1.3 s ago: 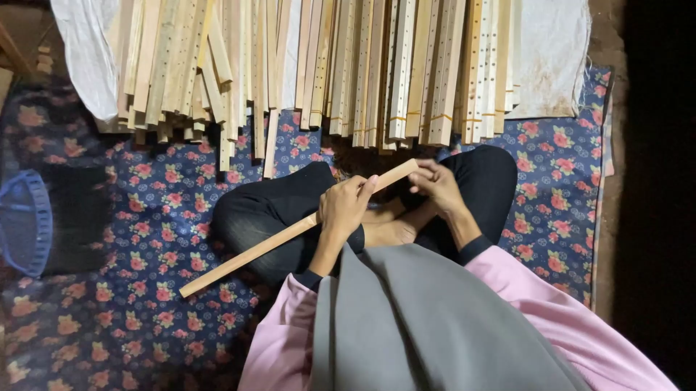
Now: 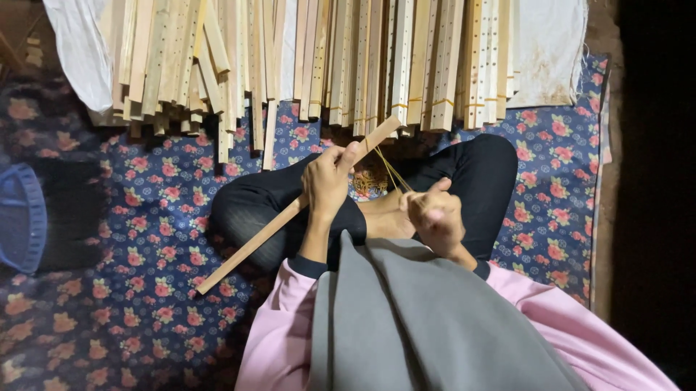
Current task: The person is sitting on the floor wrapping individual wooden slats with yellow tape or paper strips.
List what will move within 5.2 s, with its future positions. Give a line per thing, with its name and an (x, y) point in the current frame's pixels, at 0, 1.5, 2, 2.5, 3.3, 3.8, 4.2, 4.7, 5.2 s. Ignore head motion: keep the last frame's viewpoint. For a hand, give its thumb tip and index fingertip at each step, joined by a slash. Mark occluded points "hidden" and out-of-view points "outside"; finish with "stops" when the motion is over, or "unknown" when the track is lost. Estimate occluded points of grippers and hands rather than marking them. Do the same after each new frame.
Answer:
bundle of drilled wooden slats: (298, 205) (302, 229) (303, 231) (291, 228) (318, 88) (325, 168) (308, 198) (305, 215) (311, 223)
yellow rubber band: (386, 165) (407, 192) (408, 193) hidden hidden hidden (218, 286) (206, 285) (199, 265)
left hand: (356, 145)/(352, 161) (388, 191)/(378, 205) (391, 193)/(381, 207) (390, 198)/(382, 203) (332, 129)/(323, 122) (300, 210)/(299, 198) (356, 175)/(342, 153) (370, 182)/(355, 169) (389, 194)/(372, 198)
right hand: (433, 214)/(431, 232) (412, 204)/(400, 186) (410, 206)/(406, 191) (397, 218)/(408, 207) (347, 176)/(335, 161) (379, 105)/(380, 94) (363, 150)/(371, 140) (405, 148)/(401, 146) (377, 164)/(372, 163)

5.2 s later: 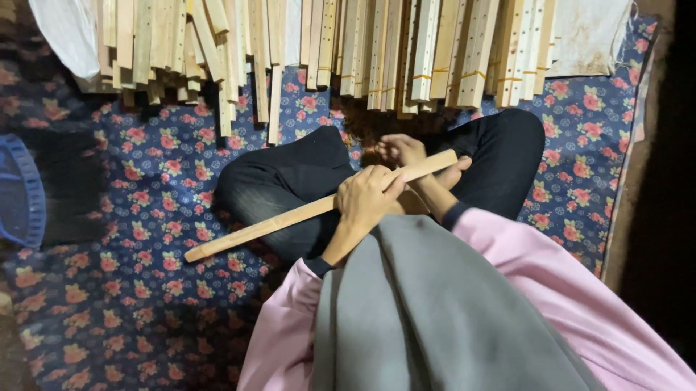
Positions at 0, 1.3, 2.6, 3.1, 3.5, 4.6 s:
bundle of drilled wooden slats: (321, 206) (327, 208) (322, 202) (323, 206) (319, 211) (301, 220)
yellow rubber band: (203, 251) (212, 255) (219, 264) (213, 259) (203, 255) (181, 244)
yellow rubber band: hidden hidden (410, 155) (420, 159) (427, 169) hidden
left hand: (407, 178)/(387, 181) (403, 181)/(388, 182) (388, 166)/(376, 170) (396, 174)/(382, 176) (399, 183)/(382, 186) (401, 199)/(385, 205)
right hand: (390, 137)/(385, 136) (471, 165)/(472, 148) (425, 158)/(427, 121) (427, 153)/(432, 131) (439, 181)/(427, 157) (406, 215)/(401, 201)

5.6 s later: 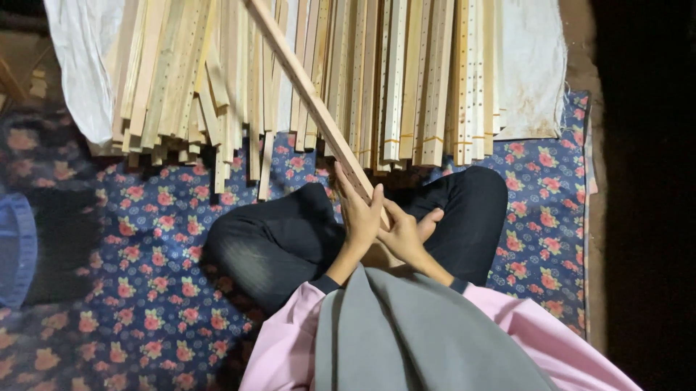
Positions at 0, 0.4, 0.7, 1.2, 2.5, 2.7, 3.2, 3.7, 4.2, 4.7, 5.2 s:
bundle of drilled wooden slats: (315, 109) (321, 48) (326, 28) (334, 25) (336, 32) (342, 50) stops
bundle of pinkish wooden slats: (303, 60) (303, 60) (303, 60) (303, 60) (319, 32) (318, 53) (316, 80) (328, 115) (332, 137) (324, 192) (297, 250)
left hand: (382, 188)/(337, 163) (346, 135)/(327, 106) (335, 114)/(323, 83) (341, 114)/(329, 86) (326, 124)/(312, 119) (323, 125)/(313, 121) (327, 143)/(321, 141) (333, 172)/(328, 165) (337, 186)/(333, 181) (293, 258)/(300, 251) (213, 317)/(217, 320)
right hand: (367, 229)/(375, 201) (335, 162)/(343, 136) (323, 133)/(329, 113) (326, 134)/(335, 115) (330, 139)/(336, 119) (329, 140)/(336, 120) (324, 149)/(327, 145) (341, 160)/(340, 150) (330, 167)/(333, 158) (325, 123)/(318, 124) (356, 163)/(354, 157)

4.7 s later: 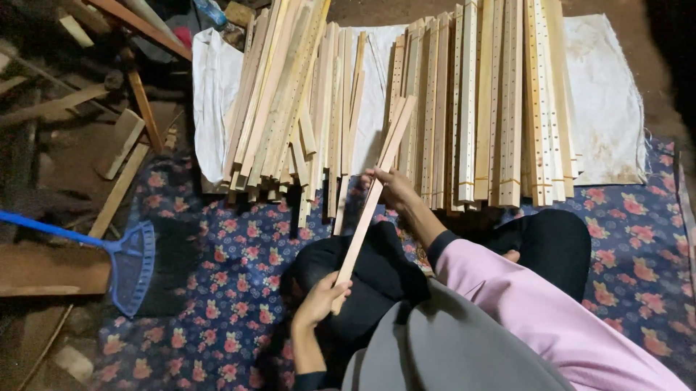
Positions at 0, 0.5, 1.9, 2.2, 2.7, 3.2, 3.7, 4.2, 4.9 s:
bundle of pinkish wooden slats: (373, 201) (348, 262) (354, 273) (354, 272) (354, 272) (351, 272) (354, 270) (353, 270) (346, 271)
left hand: (344, 287)/(351, 282) (269, 343)/(271, 349) (390, 261)/(387, 242) (390, 262)/(388, 245) (387, 264)/(388, 247) (386, 265)/(385, 248) (408, 250)/(397, 243) (419, 226)/(406, 247) (418, 234)/(405, 253)
right hand: (377, 168)/(371, 169) (403, 200)/(401, 196) (418, 220)/(427, 219) (426, 222)/(451, 209) (427, 221)/(444, 208) (425, 221)/(434, 218) (427, 221)/(435, 218) (451, 223)/(431, 226) (424, 247)/(428, 247)

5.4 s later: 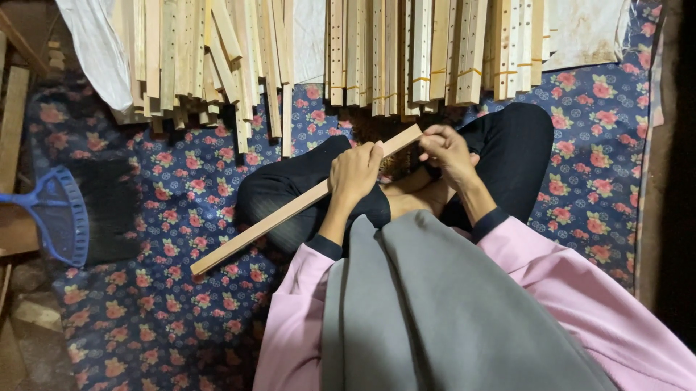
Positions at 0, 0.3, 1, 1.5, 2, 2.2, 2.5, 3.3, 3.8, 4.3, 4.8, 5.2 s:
bundle of pinkish wooden slats: (307, 200) (310, 202) (305, 188) (304, 190) (301, 202) (300, 207) (298, 208) (271, 200) (273, 60) (297, 89) (316, 175) (313, 196)
yellow rubber band: hidden hidden (375, 149) (375, 134) (385, 155) (390, 157) (395, 167) (365, 163) (349, 160) (304, 211) (241, 281) (240, 294)
left hand: (379, 145)/(373, 162) (385, 154)/(378, 168) (357, 122)/(359, 144) (361, 131)/(357, 156) (381, 152)/(372, 166) (382, 161)/(372, 174) (388, 168)/(379, 182) (373, 163)/(361, 164) (303, 77)/(295, 83) (306, 120)/(284, 103) (316, 196)/(304, 181) (366, 156)/(350, 133)
right hand: (422, 141)/(428, 131) (411, 146)/(421, 125) (406, 190)/(399, 205) (398, 123)/(396, 106) (397, 147)/(395, 135) (402, 161)/(391, 145) (401, 180)/(393, 161) (381, 201)/(399, 188) (354, 168)/(350, 186) (353, 112)/(342, 107) (400, 70)/(412, 44) (398, 96)/(409, 71)

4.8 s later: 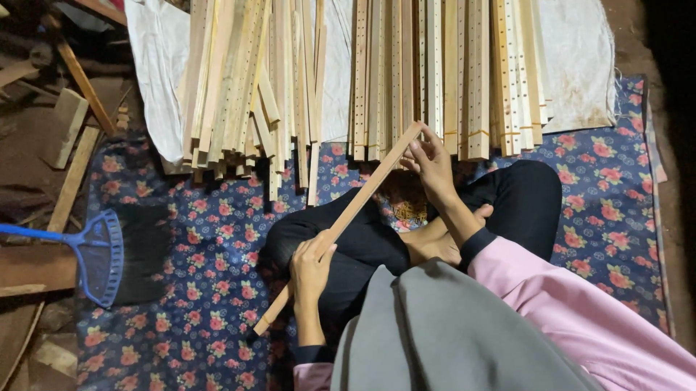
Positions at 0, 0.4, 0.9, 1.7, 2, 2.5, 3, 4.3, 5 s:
bundle of pinkish wooden slats: (339, 226) (336, 245) (335, 246) (335, 250) (336, 253) (337, 254) (333, 258) (336, 244) (331, 260)
yellow rubber band: (266, 321) (263, 335) (256, 331) (251, 329) (243, 321) (243, 307) (238, 307) (258, 308) (239, 302)
yellow rubber band: hidden hidden hidden hidden hidden hidden hidden (411, 201) (410, 223)
left hand: (339, 245)/(329, 232) (384, 210)/(370, 190) (390, 201)/(382, 186) (394, 202)/(386, 194) (403, 202)/(393, 215) (408, 211)/(399, 220) (406, 214)/(398, 224) (388, 196)/(386, 206) (410, 221)/(403, 230)
right hand: (412, 141)/(421, 122) (411, 161)/(420, 142) (421, 161)/(420, 152) (419, 168)/(422, 166) (446, 174)/(425, 183) (413, 209)/(418, 205) (432, 205)/(422, 195) (447, 208)/(440, 179) (428, 217)/(423, 208)

